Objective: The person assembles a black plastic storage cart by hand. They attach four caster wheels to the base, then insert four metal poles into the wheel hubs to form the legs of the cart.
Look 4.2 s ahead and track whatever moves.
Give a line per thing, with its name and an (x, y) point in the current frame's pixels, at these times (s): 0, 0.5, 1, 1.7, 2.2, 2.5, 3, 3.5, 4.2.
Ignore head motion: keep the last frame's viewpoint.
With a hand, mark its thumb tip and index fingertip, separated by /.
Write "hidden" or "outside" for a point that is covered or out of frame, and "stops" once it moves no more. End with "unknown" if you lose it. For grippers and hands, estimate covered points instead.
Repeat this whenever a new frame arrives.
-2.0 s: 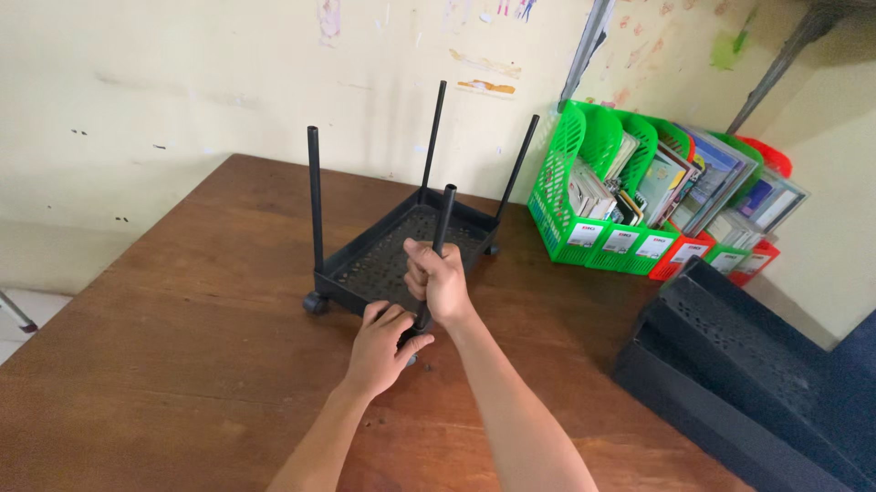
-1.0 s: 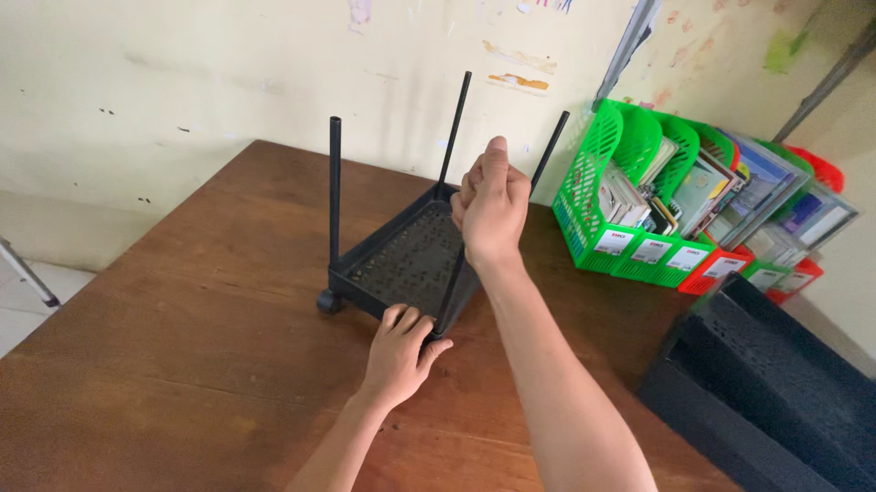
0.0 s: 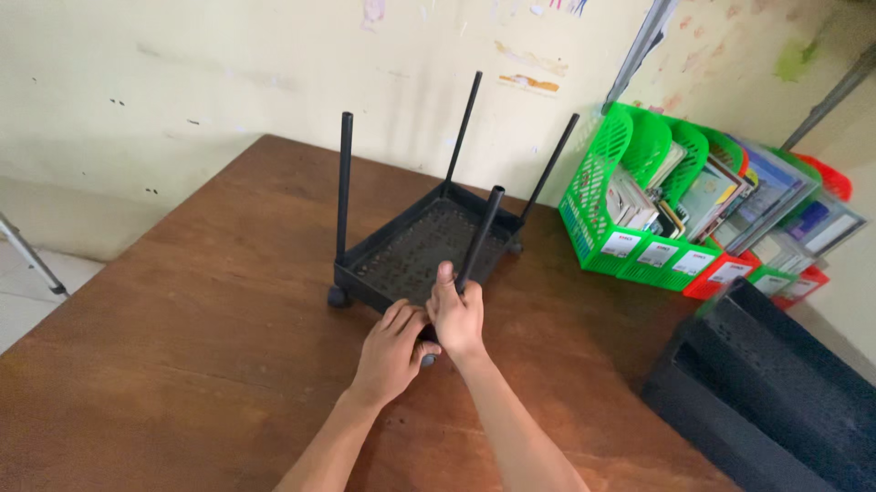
black plastic cart base with wheels: (424, 253) (414, 255) (422, 256) (415, 263) (411, 262) (414, 271) (375, 264) (435, 262) (440, 256)
black metal pole: (469, 260) (472, 262) (473, 254) (459, 261) (448, 266) (390, 258) (216, 179) (356, 147) (363, 131)
black metal pole: (344, 187) (344, 187) (344, 187) (344, 187) (344, 187) (324, 178) (303, 121) (458, 137) (457, 121)
black metal pole: (463, 128) (463, 128) (463, 128) (463, 128) (463, 128) (503, 147) (526, 183) (614, 250) (618, 224)
black metal pole: (547, 168) (547, 168) (547, 168) (547, 168) (547, 168) (575, 200) (503, 256) (498, 288) (494, 276)
left hand: (440, 346)/(429, 321) (447, 344)/(426, 327) (450, 340)/(430, 325) (441, 342)/(425, 321) (434, 331)/(411, 318) (387, 337)/(368, 309) (320, 309)/(286, 262) (462, 365)/(439, 304) (453, 344)/(441, 315)
right hand: (446, 266)/(443, 302) (468, 263)/(457, 271) (475, 222)/(467, 261) (509, 131)/(492, 204) (489, 139)/(448, 198) (470, 209)/(450, 229) (485, 303)/(480, 285) (445, 305)/(447, 322) (472, 269)/(459, 313)

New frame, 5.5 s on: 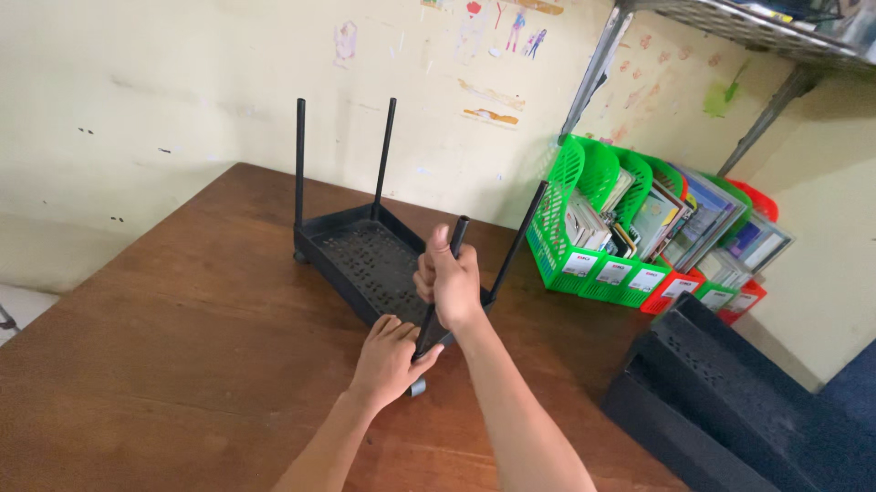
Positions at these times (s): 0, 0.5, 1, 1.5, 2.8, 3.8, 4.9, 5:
black plastic cart base with wheels: (386, 271) (376, 266) (377, 264) (376, 264) (412, 267) (417, 273) (427, 277) (423, 282)
black metal pole: (300, 163) (300, 163) (300, 163) (300, 163) (467, 158) (488, 171) stops
black metal pole: (385, 154) (385, 154) (385, 154) (385, 154) (539, 200) (556, 219) stops
black metal pole: (517, 239) (517, 239) (517, 239) (517, 239) (398, 260) (389, 260) (382, 261) (380, 264)
black metal pole: (441, 284) (435, 277) (425, 271) (412, 268) (316, 189) (326, 185) stops
left hand: (436, 348)/(413, 343) (425, 349)/(418, 339) (422, 343)/(399, 345) (399, 347)/(390, 335) (393, 344)/(372, 308) (379, 348)/(372, 311) (388, 346)/(375, 334) (389, 346)/(371, 338)
right hand: (441, 226)/(445, 271) (436, 216)/(418, 260) (438, 160)/(438, 222) (421, 164)/(399, 222) (363, 275)/(375, 293) (371, 260)/(371, 302) (367, 209)/(377, 251) (373, 214)/(374, 250)

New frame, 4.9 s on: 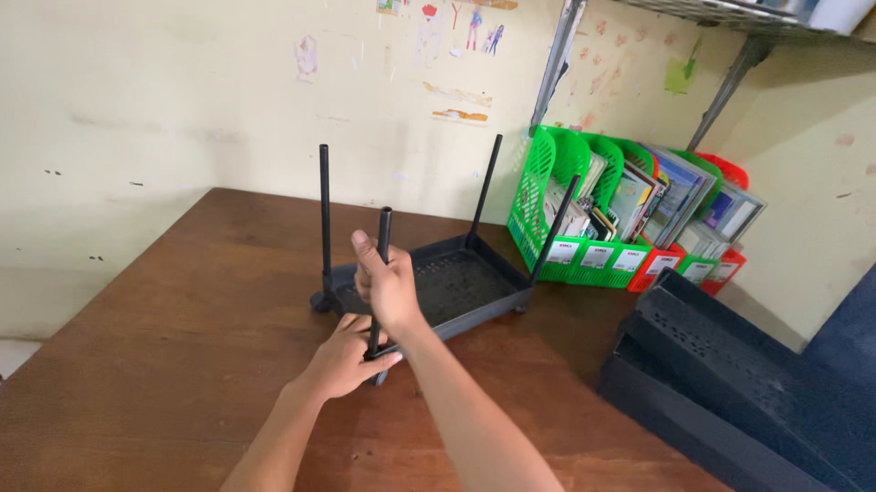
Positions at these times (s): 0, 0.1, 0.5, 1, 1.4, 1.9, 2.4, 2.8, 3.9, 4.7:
black plastic cart base with wheels: (427, 292) (423, 297) (422, 295) (415, 295) (383, 294) (331, 300) stops
black metal pole: (485, 187) (485, 187) (485, 187) (485, 187) (469, 198) (461, 212) (486, 213) stops
black metal pole: (554, 230) (554, 230) (554, 230) (554, 230) (517, 246) (454, 277) (449, 282) (449, 284) (450, 289) (419, 296)
black metal pole: (379, 283) (377, 287) (374, 288) (366, 292) (287, 263) (195, 242) (219, 223) stops
black metal pole: (326, 209) (326, 209) (326, 209) (326, 209) (283, 172) (269, 186) (310, 181) stops
left hand: (393, 365)/(380, 353) (395, 364)/(376, 358) (397, 359)/(376, 351) (387, 367)/(372, 355) (314, 346)/(282, 305) (422, 355)/(400, 312) (433, 371)/(414, 348) (417, 366)/(403, 351) (428, 371)/(405, 355) (411, 382)/(385, 369)
right hand: (361, 233)/(375, 273) (367, 238)/(372, 272) (399, 189)/(389, 243) (392, 197)/(367, 245) (521, 268)/(529, 273) (427, 320)/(444, 330) (412, 281)/(430, 316) (429, 276)/(422, 311) (451, 232)/(434, 265) (422, 200)/(423, 246)

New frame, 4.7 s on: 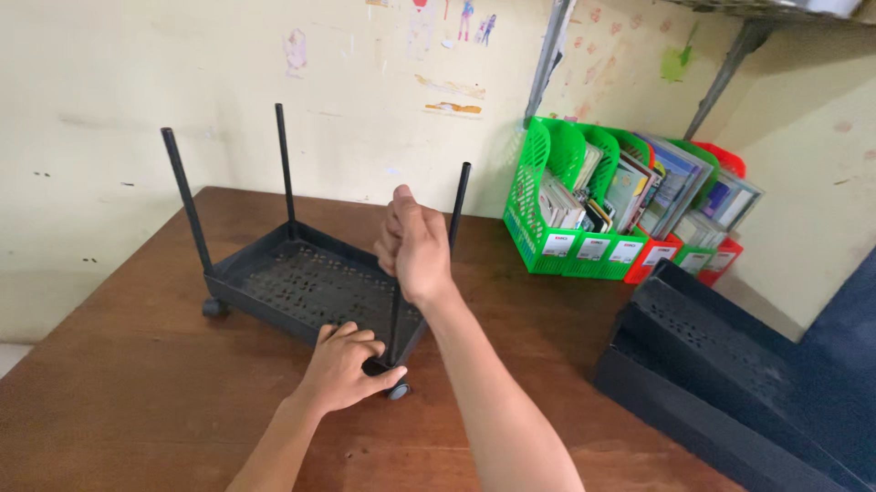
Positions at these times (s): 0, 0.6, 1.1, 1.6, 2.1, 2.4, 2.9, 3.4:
black plastic cart base with wheels: (319, 290) (326, 284) (329, 281) (417, 293) (399, 281) (372, 279) (383, 281) (375, 276)
black metal pole: (456, 219) (456, 219) (409, 254) (384, 285) (391, 283) (389, 279) (381, 277) (380, 269)
black metal pole: (398, 290) (341, 290) (254, 269) (311, 215) (294, 219) (266, 224) stops
black metal pole: (189, 202) (189, 202) (256, 156) (461, 180) (429, 167) (381, 156) (406, 154) (406, 154)
black metal pole: (286, 165) (286, 165) (358, 155) (535, 222) (504, 200) (465, 180) (486, 182) (486, 182)
left hand: (401, 377)/(375, 364) (354, 368)/(352, 324) (294, 345)/(272, 290) (392, 379)/(376, 335) (391, 373)/(368, 328) (392, 365)/(369, 322) (395, 349)/(370, 351) (392, 348)/(371, 355)
right hand: (406, 190)/(408, 237) (375, 216)/(363, 230) (396, 274)/(393, 293) (364, 305)/(381, 331) (379, 285)/(377, 324) (368, 276)/(377, 313) (362, 233)/(375, 279) (345, 230)/(347, 266)

